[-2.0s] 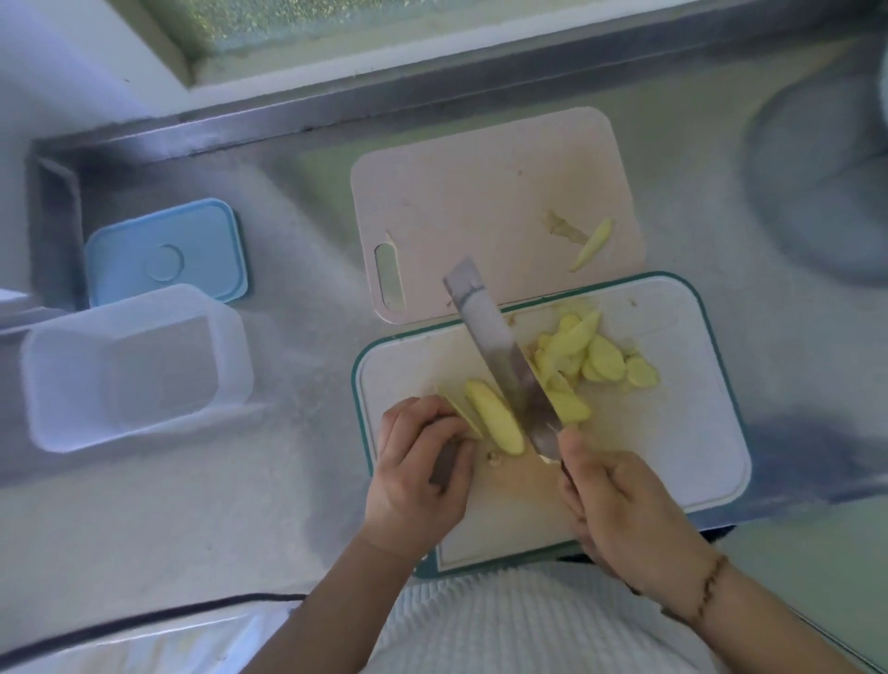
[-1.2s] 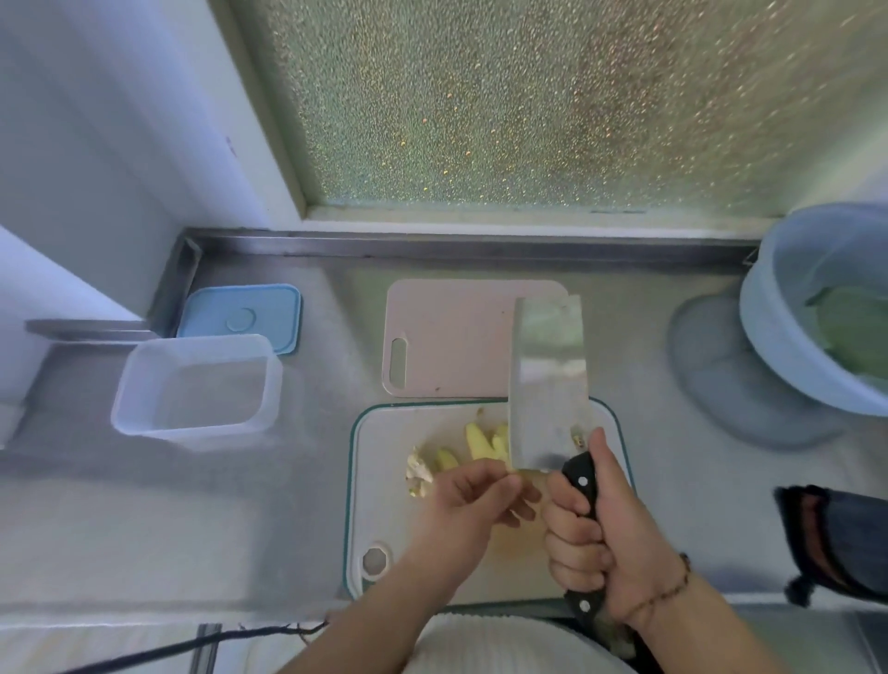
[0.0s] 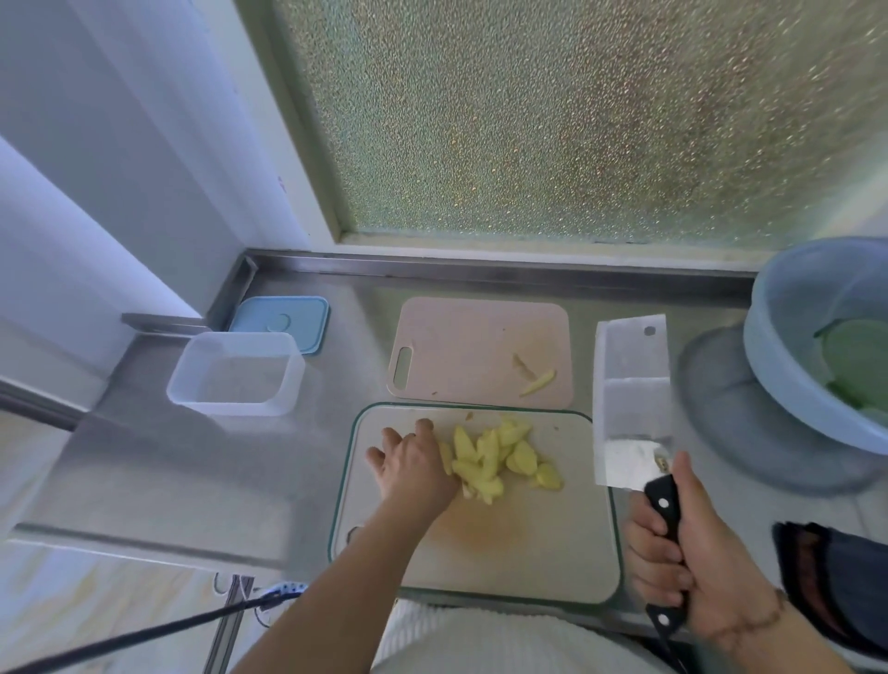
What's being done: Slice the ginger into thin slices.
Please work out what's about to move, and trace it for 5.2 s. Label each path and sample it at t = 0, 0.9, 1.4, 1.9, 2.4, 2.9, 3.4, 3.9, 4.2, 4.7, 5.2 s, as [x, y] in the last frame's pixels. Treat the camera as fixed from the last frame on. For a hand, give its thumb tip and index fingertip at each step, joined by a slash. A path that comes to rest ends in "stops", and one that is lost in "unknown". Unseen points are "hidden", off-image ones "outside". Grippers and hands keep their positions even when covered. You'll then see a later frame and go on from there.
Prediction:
cleaver with black handle: [634, 421] [645, 431] [581, 429] [542, 436] [418, 452] [406, 458] [445, 451] [517, 449] [561, 464] [456, 450] [407, 450]
chunk of ginger root: [404, 465] [404, 465] [404, 465] [415, 478] [408, 480] [412, 482] hidden hidden hidden [410, 473] [408, 488]
long ginger slice: [445, 456] [494, 446] stops
small round ginger nub: hidden hidden hidden hidden hidden hidden [405, 458] [451, 424] [477, 404] [520, 372] [520, 372]
left hand: [439, 468]/[434, 444] [490, 439]/[482, 435] [470, 446]/[470, 446] [418, 427]/[425, 421] [415, 480]/[408, 463] [410, 477]/[411, 470] [425, 506]/[421, 499] [463, 437]/[465, 444] [512, 360]/[518, 366] [407, 436]/[408, 429] [412, 481]/[412, 465]
right hand: [676, 448]/[660, 530] [686, 459]/[668, 540] [615, 455]/[597, 534] [566, 466]/[548, 544] [431, 487]/[452, 551] [416, 491]/[438, 553] [452, 492]/[476, 557] [523, 487]/[525, 558] [555, 502]/[562, 583] [469, 482]/[486, 554] [418, 483]/[431, 539]

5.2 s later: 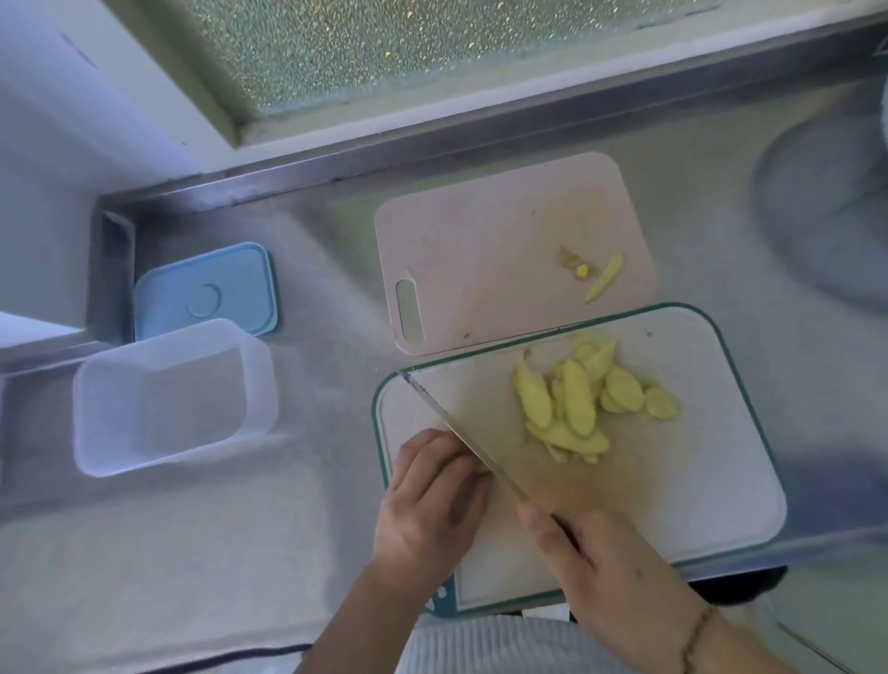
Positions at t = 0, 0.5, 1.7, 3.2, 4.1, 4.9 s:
cleaver with black handle: [479, 450] [476, 455] [467, 444] [500, 413] [465, 437] [470, 447]
chunk of ginger root: [475, 470] [466, 450] stops
right hand: [525, 508]/[561, 566] [525, 519]/[578, 580] [507, 490]/[558, 568] [541, 453]/[589, 516] [512, 490]/[562, 571] [510, 496]/[554, 570]

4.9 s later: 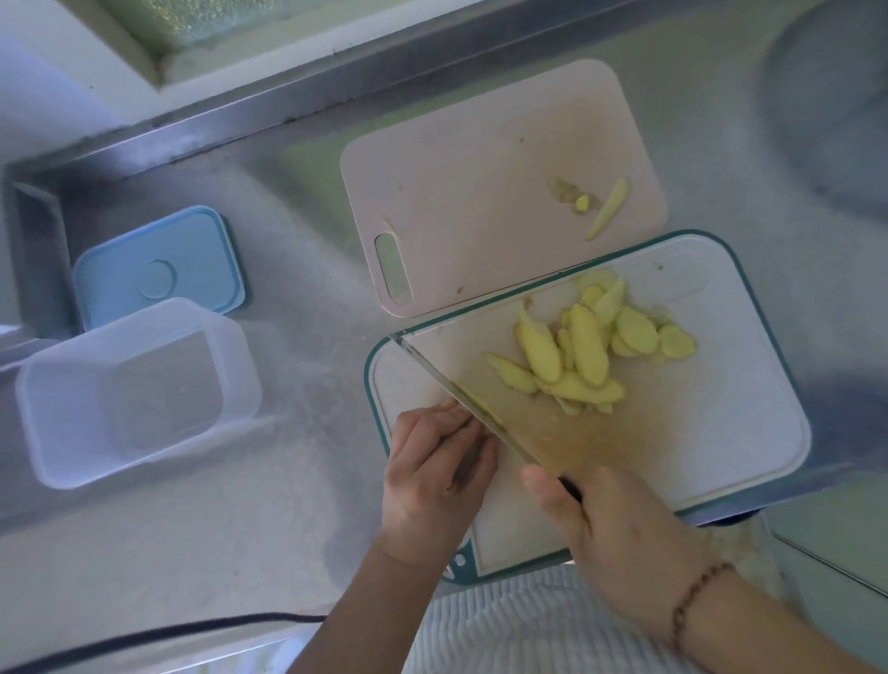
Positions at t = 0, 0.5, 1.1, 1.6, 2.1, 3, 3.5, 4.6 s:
cleaver with black handle: [479, 413] [447, 382] [431, 368] [485, 392] [476, 425] [435, 370] [478, 420] [421, 361]
chunk of ginger root: [472, 416] [467, 408] [463, 407] [477, 411] [470, 414] [465, 408] [467, 412] [454, 400]
right hand: [532, 463]/[581, 532] [491, 443]/[543, 501] [474, 430]/[530, 488] [540, 455]/[606, 525] [539, 495]/[596, 549] [487, 432]/[546, 486] [528, 490]/[581, 545] [464, 415]/[503, 473]

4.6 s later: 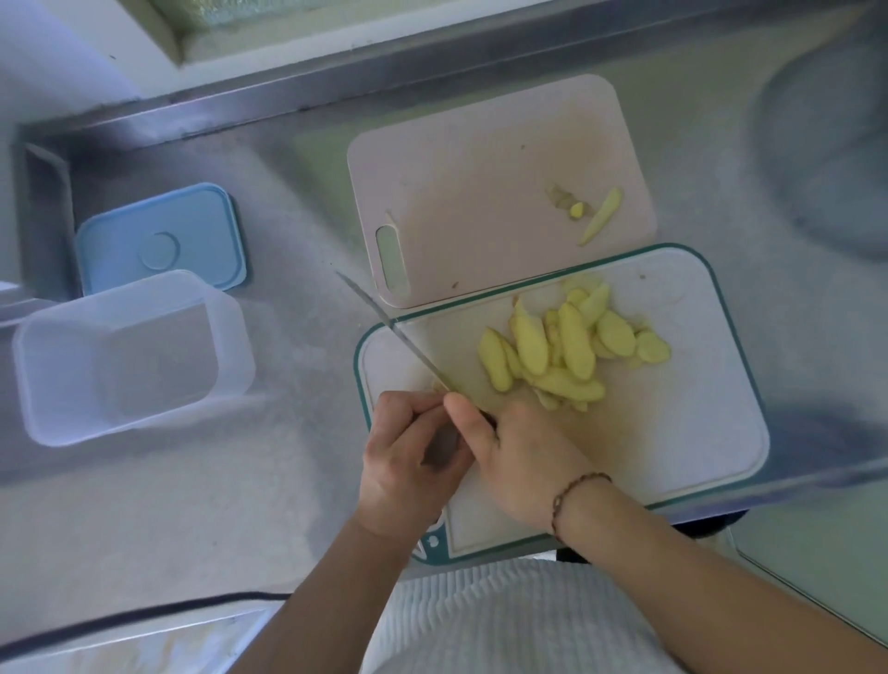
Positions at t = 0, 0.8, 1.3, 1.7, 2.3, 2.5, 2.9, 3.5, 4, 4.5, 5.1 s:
cleaver with black handle: [413, 349] [475, 327] [464, 407] [444, 399] [448, 390] [449, 389] [441, 373] [454, 392] [448, 390] [433, 382] [464, 386]
chunk of ginger root: [441, 391] [456, 401] [459, 404] [451, 399] [459, 407] [459, 405] [464, 409] [460, 408] [453, 403] [451, 403] [473, 415]
right hand: [450, 402]/[482, 463] [512, 368]/[559, 435] [506, 458]/[577, 516] [501, 460]/[562, 515] [499, 444]/[560, 507] [497, 444]/[559, 501] [484, 428]/[541, 486] [509, 451]/[558, 506] [504, 446]/[560, 507] [488, 441]/[543, 504] [516, 439]/[562, 507]

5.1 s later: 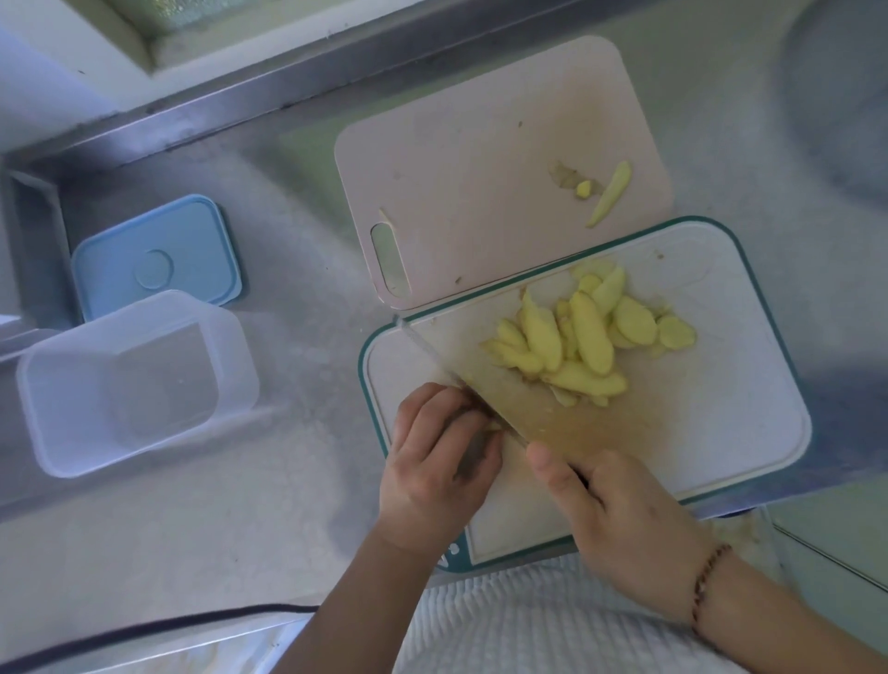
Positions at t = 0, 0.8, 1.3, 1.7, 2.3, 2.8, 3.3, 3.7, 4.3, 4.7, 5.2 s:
cleaver with black handle: [472, 392] [476, 409] [469, 403] [424, 368] [439, 374] [441, 366] [448, 369] [490, 396] [657, 305] [689, 336] [680, 364]
chunk of ginger root: [486, 417] [471, 404] [469, 400] [466, 397] [468, 397] [474, 401] [481, 401] [499, 425] [506, 416] [466, 421] hidden
left hand: [489, 421]/[479, 408] [484, 423]/[474, 404] [480, 420]/[473, 406] [489, 412]/[480, 405] [489, 414]/[477, 404] [496, 418]/[479, 413] [497, 422]/[484, 411] [497, 425]/[486, 418] [514, 418]/[505, 398] [474, 422]/[448, 416] [491, 384]/[495, 367]
right hand: [530, 448]/[584, 515] [544, 478]/[602, 536] [533, 472]/[578, 533] [480, 444]/[535, 498] [493, 445]/[546, 505] [484, 432]/[536, 494] [496, 434]/[535, 496] [558, 459]/[609, 518] [720, 349]/[768, 422] [779, 384]/[825, 455] [768, 413]/[833, 485]

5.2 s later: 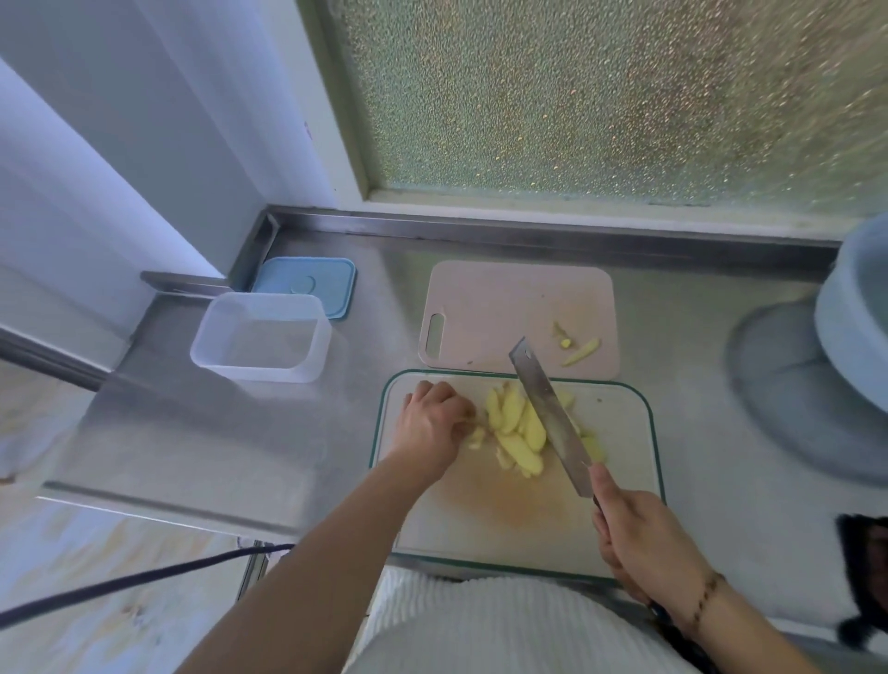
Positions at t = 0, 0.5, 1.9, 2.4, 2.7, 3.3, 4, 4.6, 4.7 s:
cleaver with black handle: [556, 425] [537, 428] [488, 453] [452, 447] [446, 435] [445, 450] [440, 399] [440, 429] [440, 429]
chunk of ginger root: hidden hidden [433, 445] [436, 449] [446, 457] stops
left hand: [461, 433]/[468, 424] [439, 405]/[450, 407] [435, 449]/[436, 442] [445, 467]/[428, 450] [446, 456]/[439, 454] [445, 455]/[436, 456] [448, 466]/[442, 451] [442, 446]/[443, 451] [443, 445]/[443, 450]
right hand: [589, 463]/[622, 533] [567, 467]/[596, 537] [508, 498]/[529, 564] [468, 483]/[486, 549] [460, 479]/[474, 544] [461, 504]/[468, 565] [454, 443]/[466, 503] [457, 478]/[464, 543] [458, 478]/[465, 545]

